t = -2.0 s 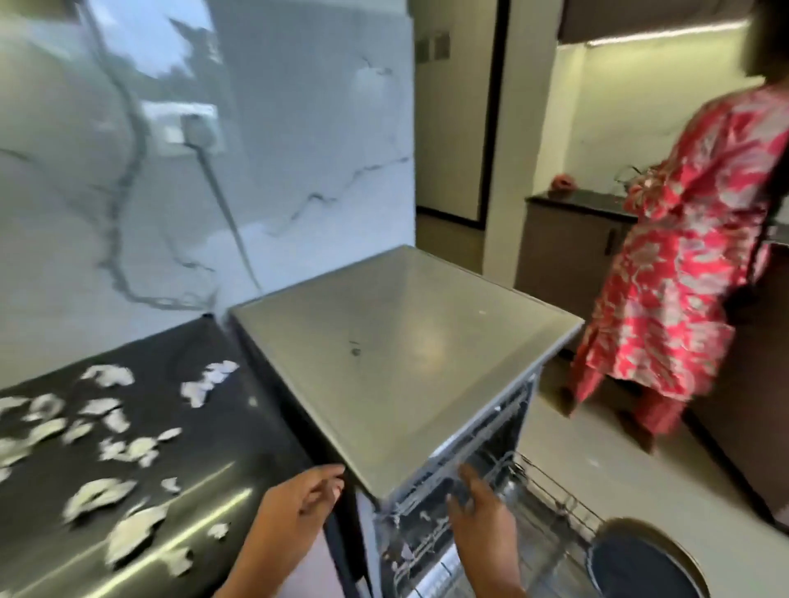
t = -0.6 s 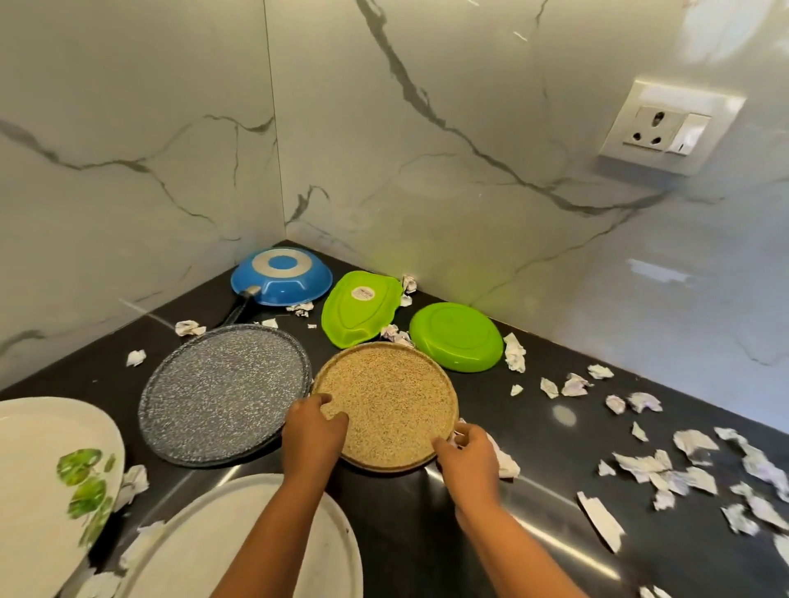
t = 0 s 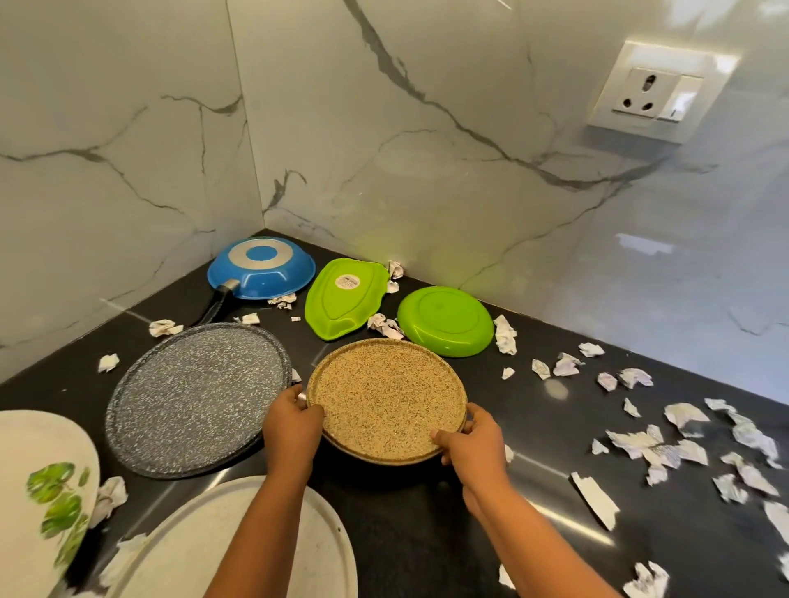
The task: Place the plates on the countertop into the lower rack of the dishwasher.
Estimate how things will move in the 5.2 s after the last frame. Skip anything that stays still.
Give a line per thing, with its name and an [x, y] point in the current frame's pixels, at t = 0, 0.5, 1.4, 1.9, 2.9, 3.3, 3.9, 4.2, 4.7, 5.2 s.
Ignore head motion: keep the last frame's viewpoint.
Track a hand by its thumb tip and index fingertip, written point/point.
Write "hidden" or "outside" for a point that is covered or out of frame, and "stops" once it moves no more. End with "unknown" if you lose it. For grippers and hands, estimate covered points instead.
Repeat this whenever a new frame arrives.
tan speckled plate: [386, 401] [409, 423] [495, 480] outside hidden hidden hidden hidden outside hidden
left hand: [317, 406]/[309, 386] [321, 405]/[330, 389] [392, 411]/[402, 398] [581, 478]/[594, 470] outside unknown
right hand: [434, 439]/[452, 407] [475, 441]/[476, 432] [588, 491]/[568, 499] outside unknown

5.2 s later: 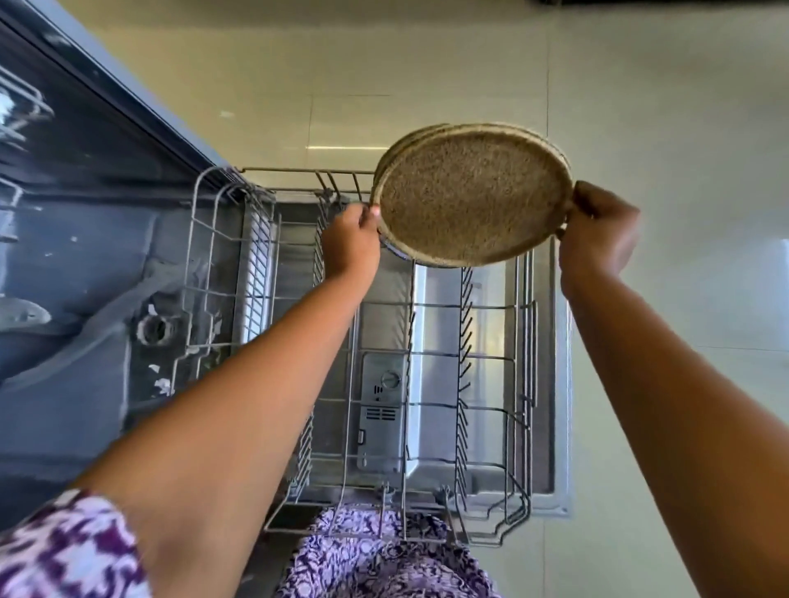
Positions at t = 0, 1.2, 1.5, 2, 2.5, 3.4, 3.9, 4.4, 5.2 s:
tan speckled plate: [472, 195] [448, 242] stops
left hand: [371, 209]/[374, 225] [369, 266]/[364, 252] [366, 351]/[368, 343] [322, 494]/[332, 481] outside unknown
right hand: [565, 222]/[551, 191] [513, 264]/[524, 235] [463, 347]/[482, 315] [423, 509]/[437, 459] outside unknown

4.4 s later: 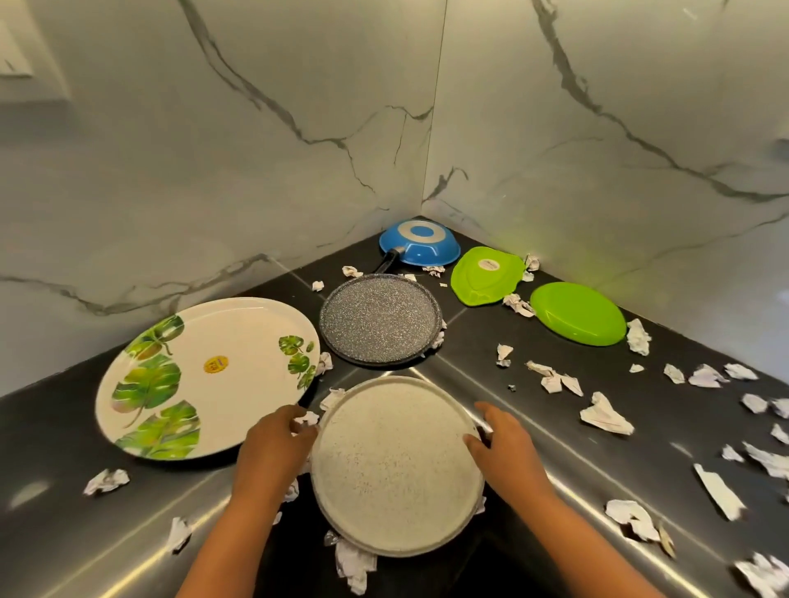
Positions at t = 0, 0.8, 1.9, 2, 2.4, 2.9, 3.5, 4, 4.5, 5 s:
off-white speckled plate: [397, 465] [428, 452] [739, 596] outside outside hidden hidden hidden hidden hidden
left hand: [313, 423]/[307, 415] [355, 419]/[345, 403] [591, 488]/[592, 455] [636, 514]/[636, 478] outside unknown
right hand: [465, 432]/[474, 400] [512, 455]/[499, 434] outside outside outside unknown

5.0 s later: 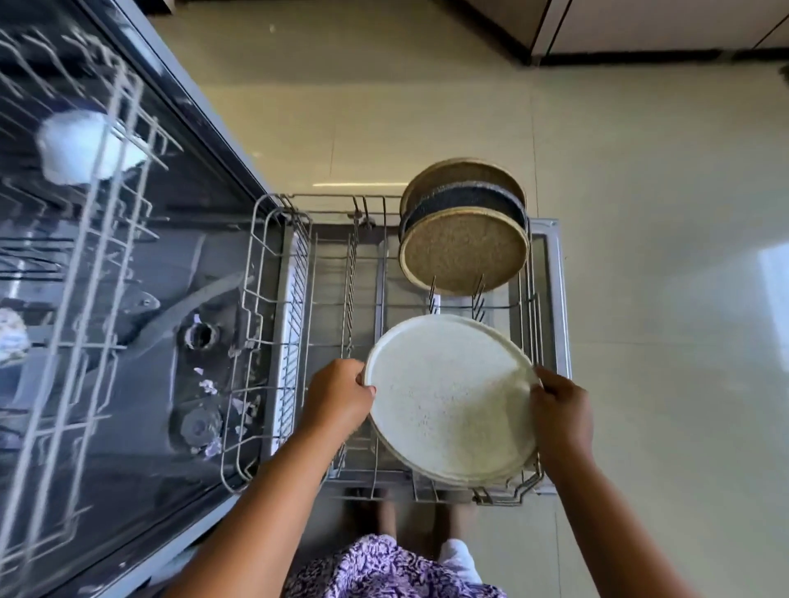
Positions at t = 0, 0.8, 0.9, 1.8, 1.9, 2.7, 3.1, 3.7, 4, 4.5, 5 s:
off-white speckled plate: [454, 398] [468, 268] [472, 244] [464, 287] [465, 286] [443, 304] [443, 304] [443, 304] hidden hidden hidden
left hand: [371, 386]/[373, 386] [401, 292]/[406, 284] [401, 273]/[405, 261] [398, 301]/[407, 290] [399, 302]/[407, 284] [398, 401]/[403, 377] [348, 429]/[357, 386] unknown
right hand: [544, 398]/[531, 365] [536, 261]/[537, 256] [540, 247]/[541, 243] [528, 278]/[530, 268] [526, 279]/[531, 267] [464, 391]/[477, 369] [432, 427]/[432, 394] unknown

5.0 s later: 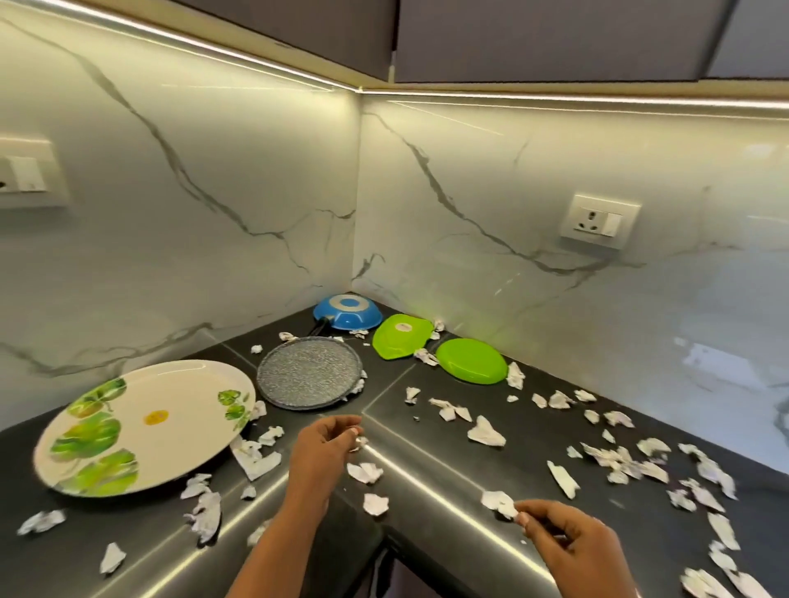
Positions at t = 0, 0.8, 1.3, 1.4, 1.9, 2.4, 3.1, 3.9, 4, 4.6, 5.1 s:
dark grey speckled plate: [309, 372] [309, 372] [309, 372] [309, 372] [311, 373] [329, 380] [417, 403] outside outside hidden hidden
left hand: [349, 434]/[356, 426] [285, 413]/[269, 402] [287, 392]/[261, 385] [284, 393]/[260, 385] [282, 398]/[260, 386] [281, 389]/[263, 379] [360, 391]/[360, 381] [626, 536]/[639, 521] [693, 593]/[713, 580] outside unknown
right hand: [509, 524]/[500, 513] [362, 437]/[361, 425] [350, 388]/[357, 396] [349, 377]/[355, 386] [351, 376]/[351, 372] [366, 399]/[363, 386] [439, 457]/[444, 437] outside outside unknown

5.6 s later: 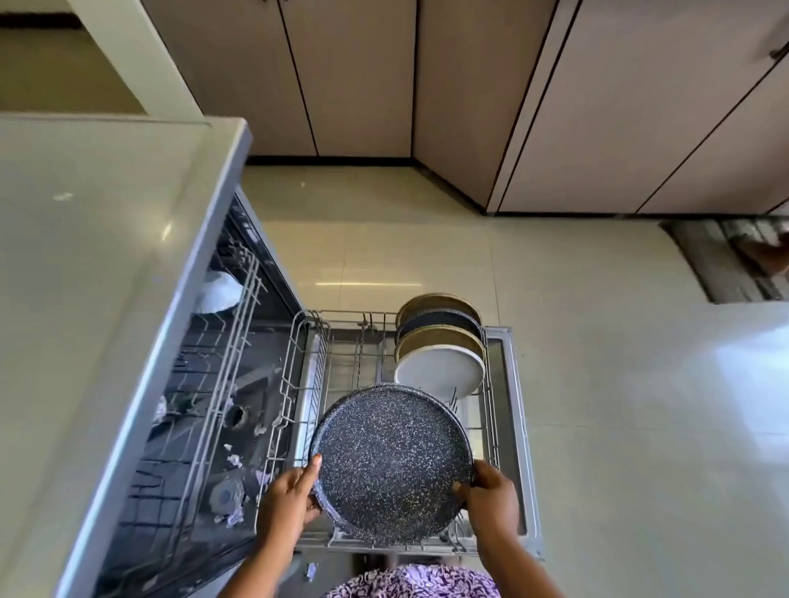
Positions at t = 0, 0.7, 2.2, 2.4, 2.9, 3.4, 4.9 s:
dark grey speckled plate: [391, 464] [441, 372] [443, 391] [443, 391] [443, 391] [443, 391] hidden
left hand: [320, 464]/[316, 479] [391, 380]/[392, 380] [400, 420]/[399, 416] [396, 447]/[397, 445] [352, 515]/[356, 503] outside unknown
right hand: [454, 492]/[454, 476] [483, 386]/[483, 377] [458, 438]/[465, 420] [446, 462]/[453, 445] [418, 511]/[421, 486] outside unknown

